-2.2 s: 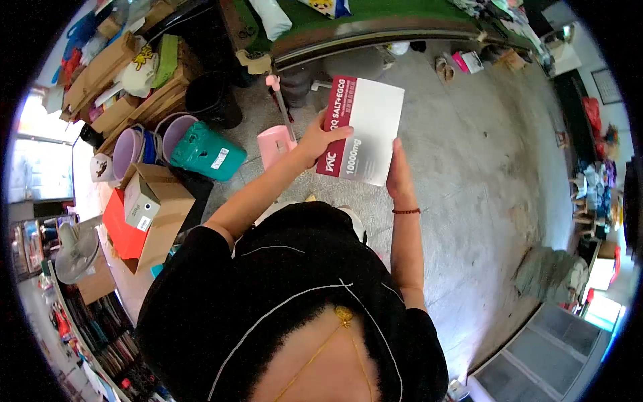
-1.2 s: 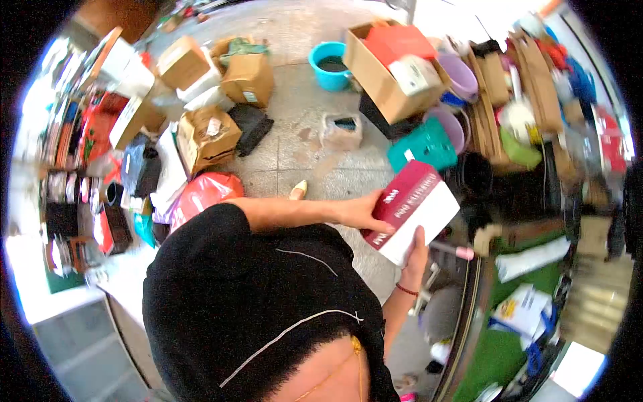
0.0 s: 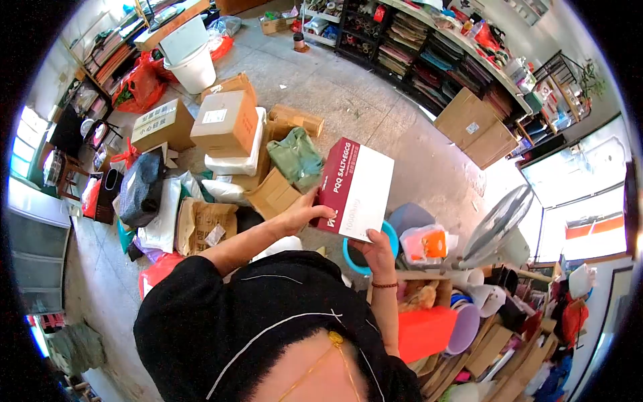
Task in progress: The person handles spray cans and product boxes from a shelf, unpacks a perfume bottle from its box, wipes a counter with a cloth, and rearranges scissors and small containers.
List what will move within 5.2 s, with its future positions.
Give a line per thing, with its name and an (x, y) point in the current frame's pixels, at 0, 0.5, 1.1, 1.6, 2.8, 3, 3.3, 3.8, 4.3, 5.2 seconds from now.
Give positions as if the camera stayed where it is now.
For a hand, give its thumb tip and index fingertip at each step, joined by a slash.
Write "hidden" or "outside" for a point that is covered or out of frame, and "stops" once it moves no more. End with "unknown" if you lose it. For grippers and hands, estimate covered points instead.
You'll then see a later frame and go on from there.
maroon and white supplement box: (354, 190) (365, 76) (366, 20) outside outside outside outside outside outside outside
left hand: (330, 215)/(332, 192) (357, 74)/(353, 78) (363, 21)/(355, 20) outside outside outside outside outside outside outside
right hand: (370, 233)/(359, 221) (387, 94)/(378, 94) (382, 27)/(376, 28) outside outside outside outside outside outside outside

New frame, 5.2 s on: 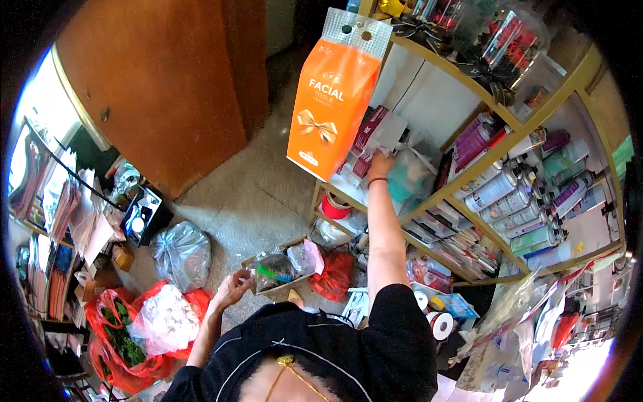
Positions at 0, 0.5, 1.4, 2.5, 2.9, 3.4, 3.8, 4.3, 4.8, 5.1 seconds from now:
red Modern perfume box: (476, 373) (476, 373) (476, 373) (476, 383) (476, 387) outside outside outside outside outside
left hand: (253, 282)/(249, 275) (257, 319)/(256, 310) outside outside outside outside outside outside outside outside
right hand: (362, 157)/(367, 154) (339, 268)/(334, 267) outside (475, 372)/(485, 370) (474, 390)/(482, 389) outside outside outside outside outside

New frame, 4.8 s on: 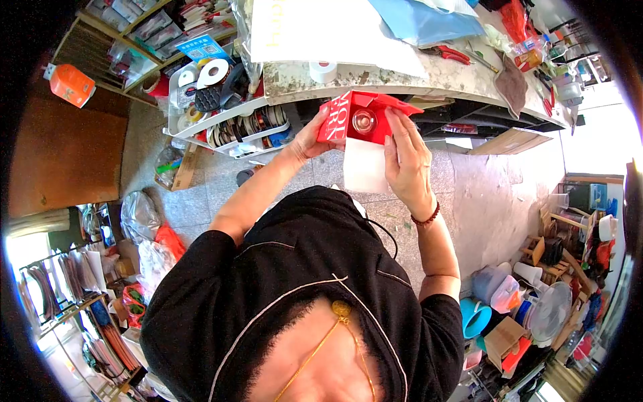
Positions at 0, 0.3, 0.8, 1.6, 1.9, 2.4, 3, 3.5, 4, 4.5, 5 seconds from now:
red Modern perfume box: (357, 119) (363, 123) (376, 138) (375, 120) (377, 119) (394, 109) (468, 72) (459, 63) (460, 61) (460, 59) (453, 59)
ribbed glass perfume bottle: (364, 122) (367, 125) (384, 126) (418, 129) (412, 126) (483, 140) (472, 105) (458, 92) (457, 119) (457, 144) (456, 131)
round clear and gold perfume cap: (364, 122) (367, 125) (396, 130) (452, 144) (452, 136) (514, 161) hidden hidden (479, 126) (476, 150) (481, 138)
left hand: (325, 103)/(349, 108) (329, 102)/(350, 105) (358, 110)/(363, 108) (345, 95)/(365, 108) (352, 97)/(374, 111) (369, 96)/(389, 108) (437, 63)/(455, 69) (448, 89)/(441, 81) (463, 63)/(449, 36) (455, 65)/(450, 31) (465, 136)/(459, 107)
right hand: (393, 138)/(391, 114) (387, 143)/(394, 116) (379, 147)/(386, 130) (440, 139)/(439, 138) (433, 134)/(438, 131) (499, 149)/(499, 152) (480, 101)/(489, 95) (467, 89)/(472, 74) (472, 122)/(475, 121) (468, 147)/(473, 147) (474, 132)/(477, 136)

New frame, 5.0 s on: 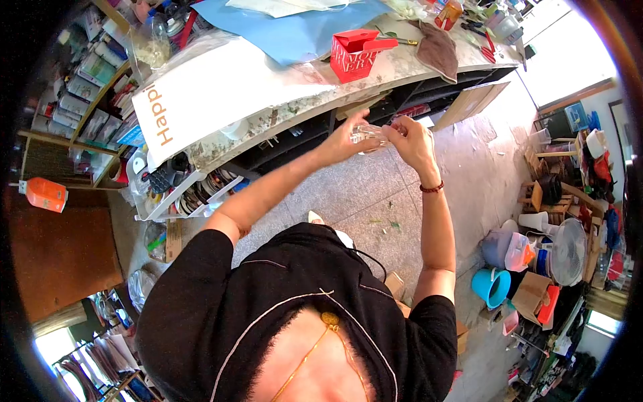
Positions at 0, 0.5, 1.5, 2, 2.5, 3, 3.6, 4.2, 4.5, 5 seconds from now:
red Modern perfume box: (354, 56) (354, 56) (354, 56) (354, 56) (354, 56) (354, 56) (354, 56) (354, 56) (352, 55) (340, 47)
ribbed glass perfume bottle: (369, 137) (336, 151) (261, 324) (303, 206) (311, 189) (328, 147) (343, 139) (356, 122) (374, 124) (419, 123)
round clear and gold perfume cap: (399, 132) (377, 122) (408, 175) (373, 204) (349, 173) (362, 127) (373, 110) (387, 125) hidden hidden
left hand: (378, 138)/(366, 109) (324, 132)/(340, 137) (219, 300)/(322, 272) (287, 169)/(314, 181) (293, 155)/(318, 169) (308, 126)/(325, 133) (355, 157)/(331, 121) (355, 133)/(354, 105) (347, 70)/(321, 47) (334, 29)/(351, 29)
right hand: (387, 130)/(395, 131) (369, 116)/(371, 117) (424, 148)/(399, 147) (411, 211)/(368, 153) (348, 155)/(344, 150) (376, 106)/(356, 101) (367, 111)/(342, 114) (381, 113)/(379, 116) (395, 123)/(390, 124) (434, 121)/(432, 121)

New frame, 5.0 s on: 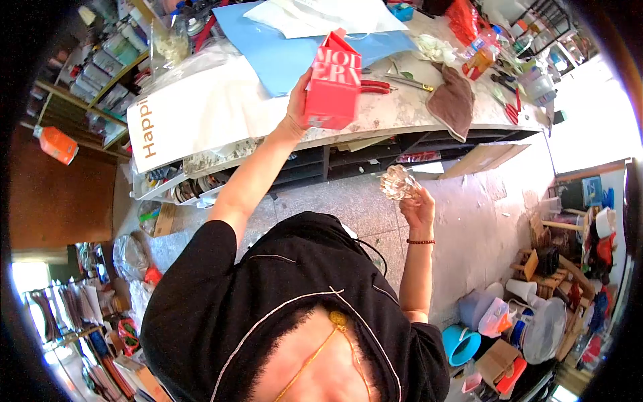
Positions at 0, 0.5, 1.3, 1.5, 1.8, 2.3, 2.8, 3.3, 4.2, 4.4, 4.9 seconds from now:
red Modern perfume box: (334, 86) (338, 109) (331, 118) (338, 124) (350, 153) (353, 149) (350, 154) (338, 235) (286, 333) (274, 347) (256, 324)
ribbed glass perfume bottle: (399, 184) (404, 177) (404, 163) (410, 149) (402, 127) (405, 124) (388, 128) hidden hidden hidden hidden
left hand: (320, 70)/(343, 70) (322, 94)/(354, 94) (313, 108)/(337, 101) (317, 106)/(342, 104) (341, 138)/(344, 136) (348, 140)/(347, 135) (349, 162)/(331, 134) (343, 231)/(333, 200) (301, 325)/(284, 284) (293, 339)/(272, 298) (274, 318)/(247, 279)
right hand: (417, 185)/(414, 185) (424, 175)/(421, 176) (428, 162)/(424, 164) (437, 148)/(430, 150) (432, 130)/(426, 131) (424, 124)/(424, 129) (405, 131)/(405, 135) (358, 193)/(341, 195) (295, 328)/(287, 313) (287, 337)/(272, 326) (311, 310)/(299, 273)

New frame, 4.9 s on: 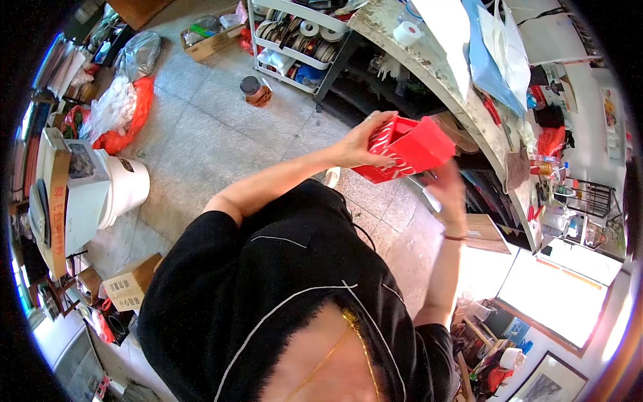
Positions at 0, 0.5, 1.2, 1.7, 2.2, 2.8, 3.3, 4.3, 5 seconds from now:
red Modern perfume box: (396, 151) (413, 132) (417, 95) stops
square glass perfume bottle: hidden hidden hidden hidden (359, 68) (376, 90) (392, 83) (511, 159) (411, 104)
clear and silver perfume cap: hidden hidden hidden hidden (369, 66) (393, 85) (412, 81) (464, 98) (447, 105)
left hand: (392, 165)/(395, 116) (395, 141)/(399, 104) (322, 130)/(314, 123) (322, 129)/(313, 125) (301, 135)/(294, 135) (370, 91)/(369, 88) (388, 90)/(385, 76) (475, 153)/(505, 125) (405, 105)/(405, 93)
right hand: (427, 186)/(440, 151) (391, 150)/(402, 133) (411, 85)/(420, 99) (366, 65)/(380, 64) (358, 69)/(364, 74) (386, 99)/(381, 92) (412, 75)/(408, 79) (476, 97)/(459, 93) (446, 107)/(446, 102)

